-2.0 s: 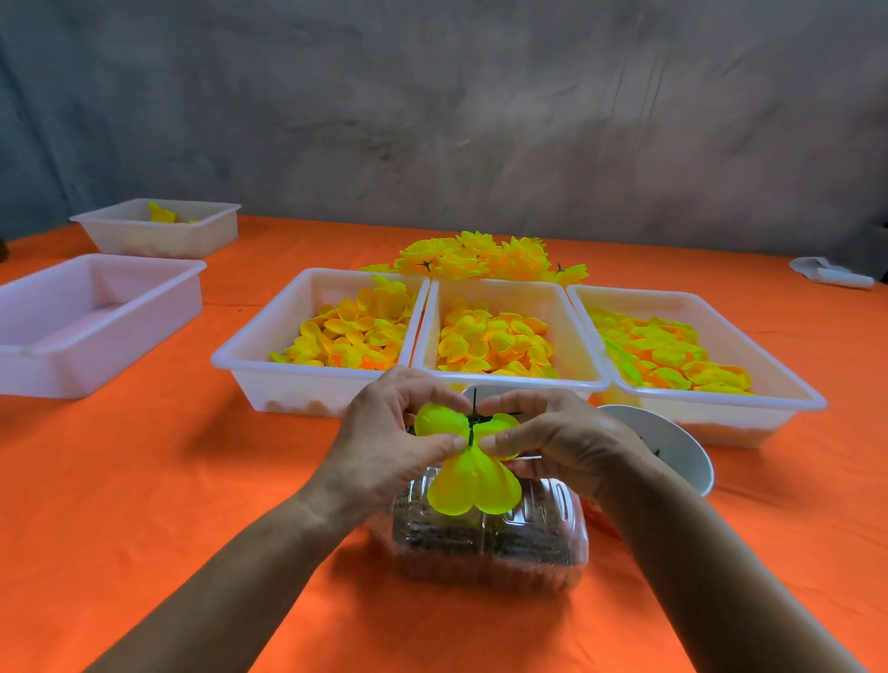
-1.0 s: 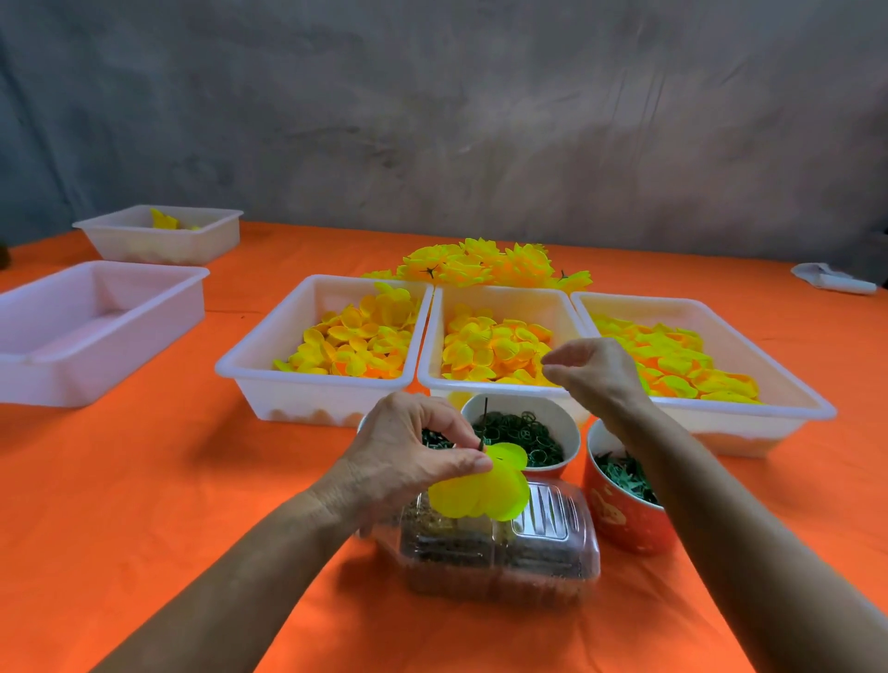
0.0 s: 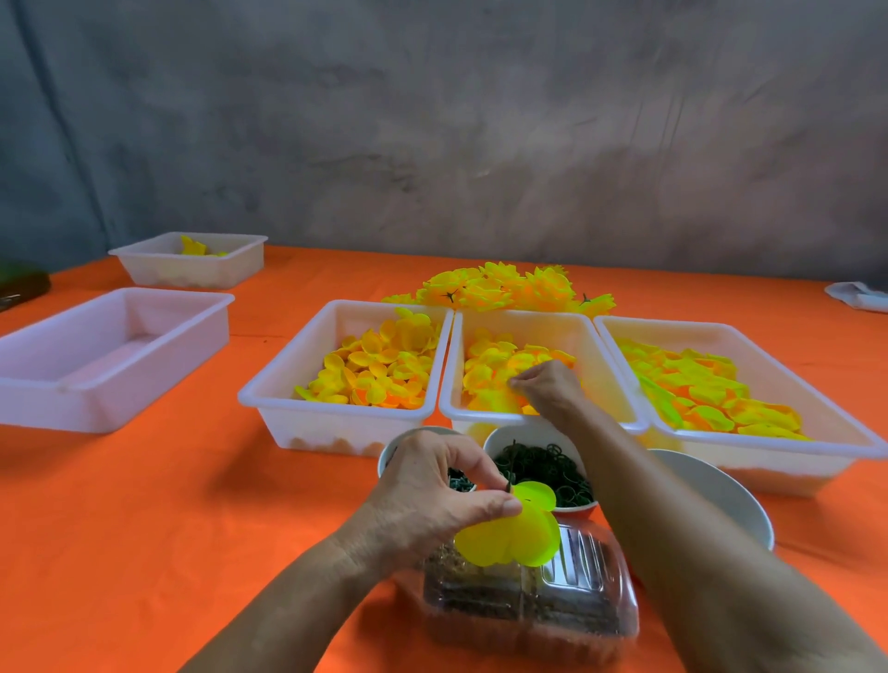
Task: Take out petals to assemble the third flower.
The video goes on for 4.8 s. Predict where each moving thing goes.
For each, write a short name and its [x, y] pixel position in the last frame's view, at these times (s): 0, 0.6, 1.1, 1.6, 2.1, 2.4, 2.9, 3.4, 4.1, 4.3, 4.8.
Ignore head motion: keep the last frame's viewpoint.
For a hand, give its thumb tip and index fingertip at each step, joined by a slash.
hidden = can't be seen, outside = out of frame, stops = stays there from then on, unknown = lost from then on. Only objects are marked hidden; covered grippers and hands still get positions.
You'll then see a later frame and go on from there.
small yellow fabric petal piece: hidden [531, 372] [533, 353] [537, 396] [523, 416] [529, 400] [517, 414] [517, 434] [511, 450] [501, 453] [504, 469]
right hand: [514, 384]/[515, 388] [535, 363]/[541, 366] [541, 360]/[549, 347] [536, 408]/[546, 394] [518, 415]/[531, 408] [523, 393]/[541, 386] [526, 425]/[527, 410] [516, 454]/[530, 435] [524, 447]/[523, 453] [522, 449]/[523, 455] [547, 461]/[518, 461]

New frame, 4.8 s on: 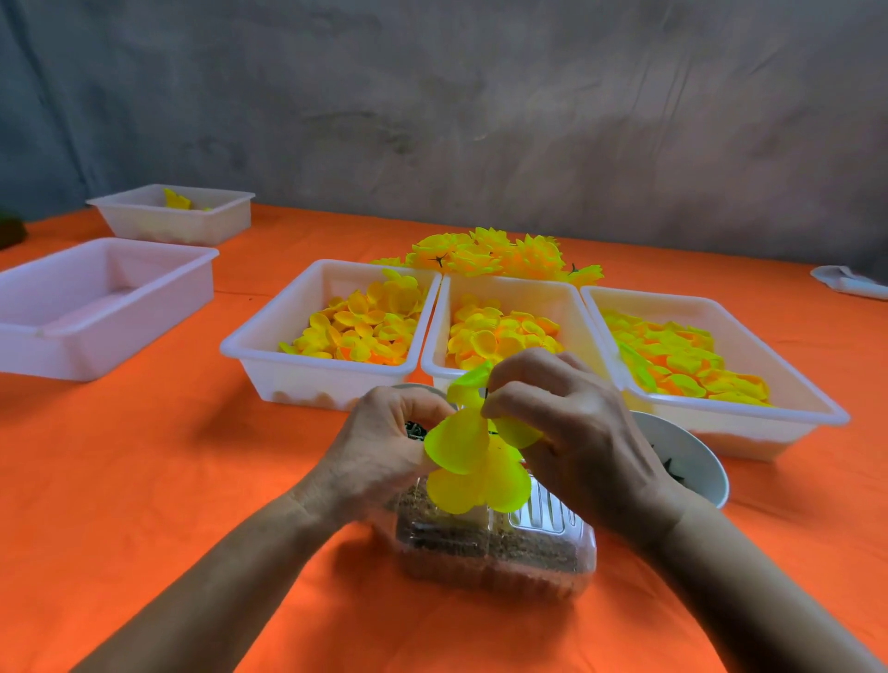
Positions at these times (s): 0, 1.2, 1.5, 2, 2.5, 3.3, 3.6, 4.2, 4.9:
small yellow fabric petal piece: [476, 416] [485, 430] [485, 422] [489, 436] [482, 445] [481, 457] [481, 459] [482, 469] [485, 464]
left hand: [482, 457]/[474, 436] [441, 395]/[468, 394] [444, 420]/[469, 390] [458, 423]/[478, 396] [461, 431]/[464, 393] [456, 448]/[489, 424] [469, 440]/[484, 437] [490, 456]/[484, 441] [495, 452]/[479, 448]
right hand: [518, 410]/[490, 409] [514, 424]/[510, 367] [538, 368]/[532, 335] [494, 414]/[500, 351] [476, 437]/[484, 415] [482, 451]/[483, 434] [481, 448]/[486, 438] [483, 446]/[486, 443] [621, 361]/[638, 343]

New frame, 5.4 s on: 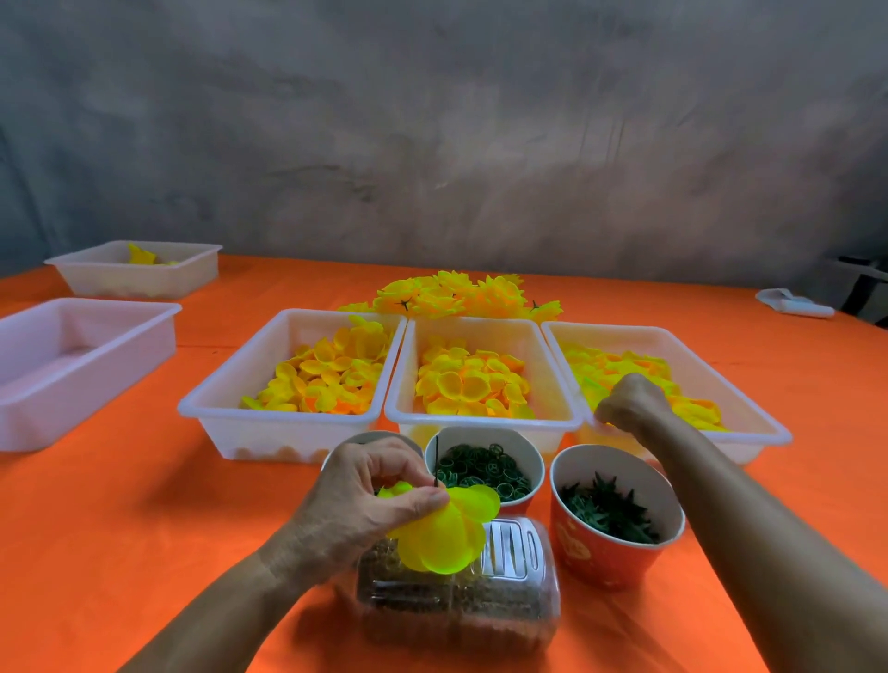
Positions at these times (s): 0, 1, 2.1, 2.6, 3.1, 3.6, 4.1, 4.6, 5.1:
small yellow fabric petal piece: [445, 512] [447, 516] [444, 517] [443, 519] [440, 532] [438, 533] [441, 524] stops
yellow-green four-lobed petal piece: hidden [534, 379] [544, 390] [484, 404] [435, 435] [424, 440] [433, 428] [427, 436] [436, 432]
left hand: [446, 498]/[435, 494] [451, 501]/[433, 495] [447, 497]/[430, 496] [446, 495]/[431, 493] [447, 488]/[442, 461] [447, 486]/[449, 470] [448, 499]/[434, 498] [448, 492]/[443, 449] [446, 496]/[437, 469]
right hand: [612, 419]/[616, 419] [538, 386]/[535, 376] [506, 388]/[497, 386] [480, 405]/[467, 400] [440, 440]/[425, 425] [416, 445]/[421, 429] [430, 438]/[430, 438] [428, 439]/[435, 428] [434, 436]/[440, 428]

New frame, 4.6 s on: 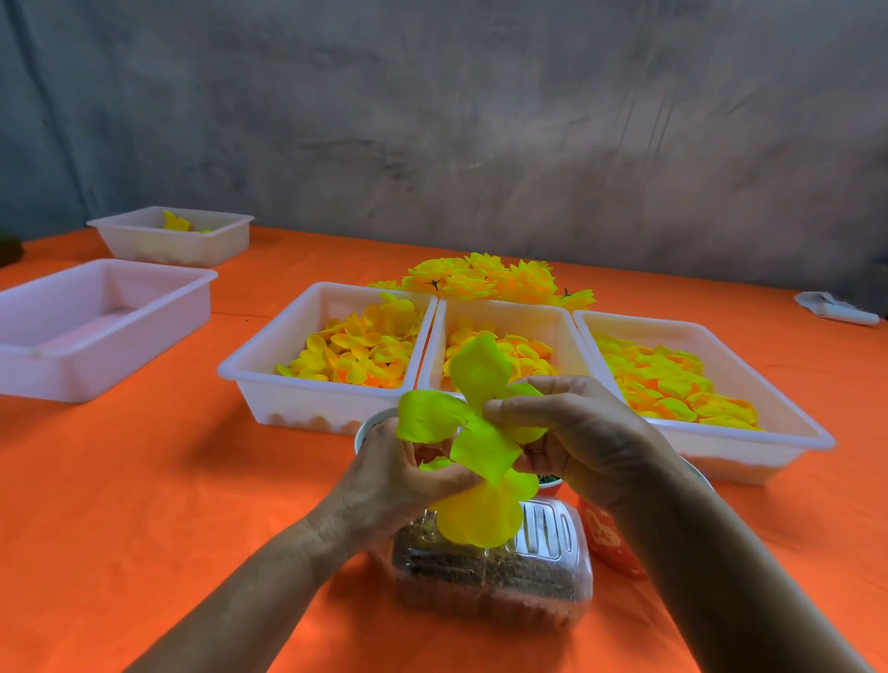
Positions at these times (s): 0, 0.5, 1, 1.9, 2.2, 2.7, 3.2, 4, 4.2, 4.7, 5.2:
yellow-green four-lobed petal piece: [473, 411] [481, 408] [481, 424] [477, 446] [478, 449] [477, 452] [476, 458] [475, 467] [476, 470] [478, 482] [479, 487]
left hand: [489, 467]/[485, 426] [487, 471]/[475, 445] [489, 475]/[486, 446] [452, 407]/[445, 416] [459, 442]/[454, 425] [461, 418]/[461, 405] [472, 437]/[466, 417] [471, 459]/[471, 422] [485, 453]/[489, 432] [493, 476]/[483, 469] [492, 473]/[480, 471]
right hand: [474, 414]/[481, 404] [479, 411]/[486, 404] [476, 423]/[480, 414] [475, 437]/[484, 429] [478, 437]/[483, 431] [500, 450]/[499, 427] [493, 467]/[477, 439] [485, 469]/[496, 479] [483, 469]/[491, 475] [504, 466]/[520, 471] [635, 408]/[633, 390]

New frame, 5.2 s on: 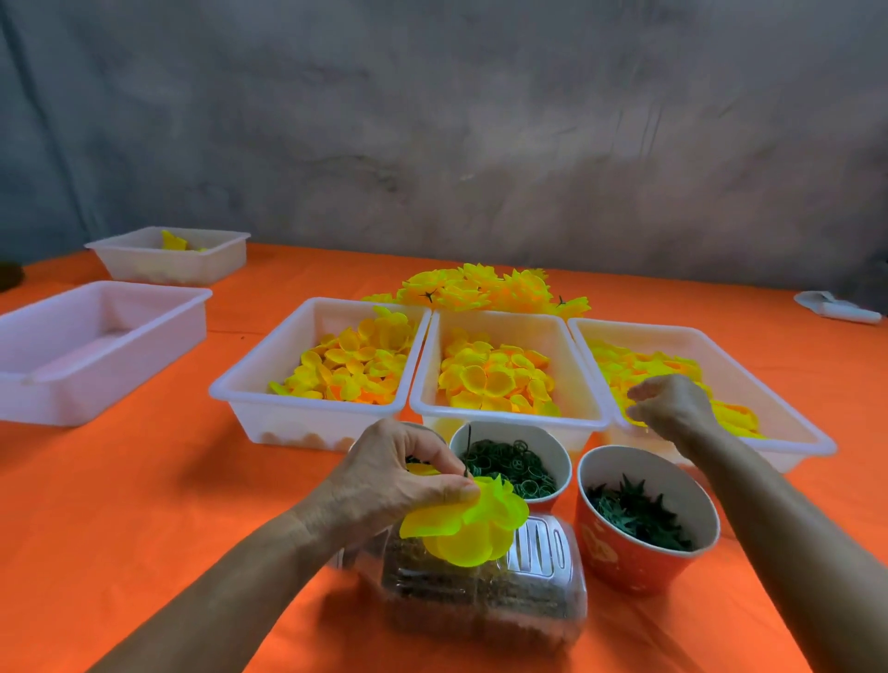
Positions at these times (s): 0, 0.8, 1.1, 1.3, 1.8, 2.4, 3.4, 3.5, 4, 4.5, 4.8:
yellow-green four-lobed petal piece: hidden hidden [623, 396] [633, 377] [654, 333] [519, 386] [484, 405] [471, 409] [466, 420] [465, 422] [462, 440]
right hand: [630, 417]/[628, 398] [627, 410]/[617, 408] [634, 404]/[622, 391] [648, 387]/[648, 376] [666, 337]/[675, 329] [533, 380]/[547, 370] [481, 405]/[490, 401] [471, 413]/[483, 406] [471, 444]/[474, 419] [458, 445]/[478, 432] [483, 437]/[480, 444]

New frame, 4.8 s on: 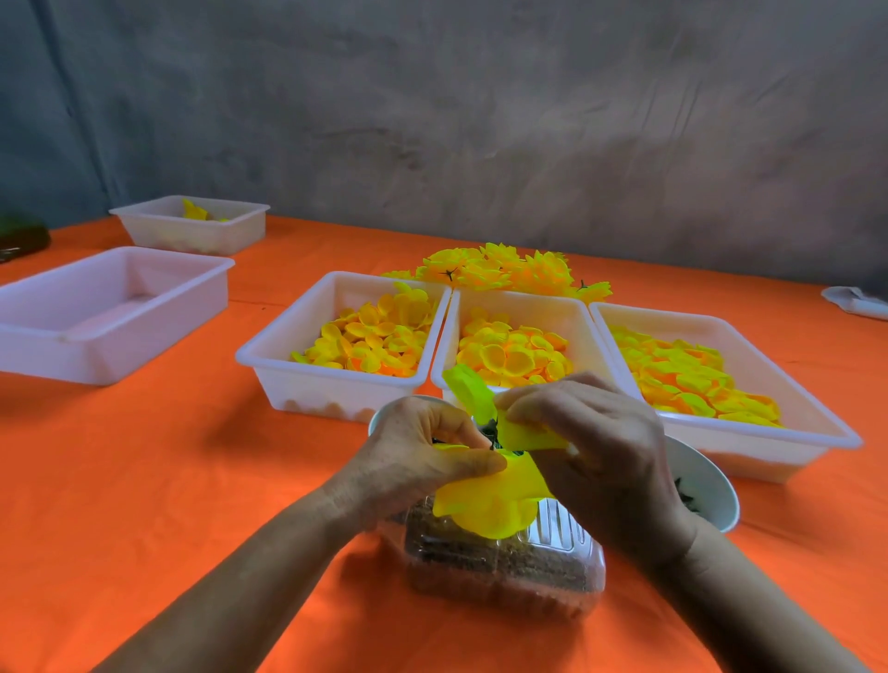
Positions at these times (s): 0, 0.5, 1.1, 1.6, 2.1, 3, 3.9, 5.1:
yellow fabric flower on a thin dark stem: [493, 500] [490, 498] [492, 502] [492, 502] [492, 502] [501, 508] [510, 512] [490, 501]
yellow-green four-lobed petal piece: [494, 412] [477, 407] [490, 422] [497, 447] [494, 450] [506, 462] [514, 463] [494, 474]
left hand: [507, 465]/[490, 458] [497, 459]/[497, 426] [486, 409]/[483, 402] [485, 432]/[481, 438] [477, 435]/[473, 433] [489, 451]/[484, 457] [516, 477]/[485, 488] [499, 464]/[493, 457]
right hand: [514, 410]/[512, 417] [511, 406]/[505, 417] [521, 406]/[512, 408] [521, 422]/[514, 431] [515, 439]/[508, 435] [545, 451]/[507, 436] [539, 441]/[501, 432] [551, 448]/[495, 431]

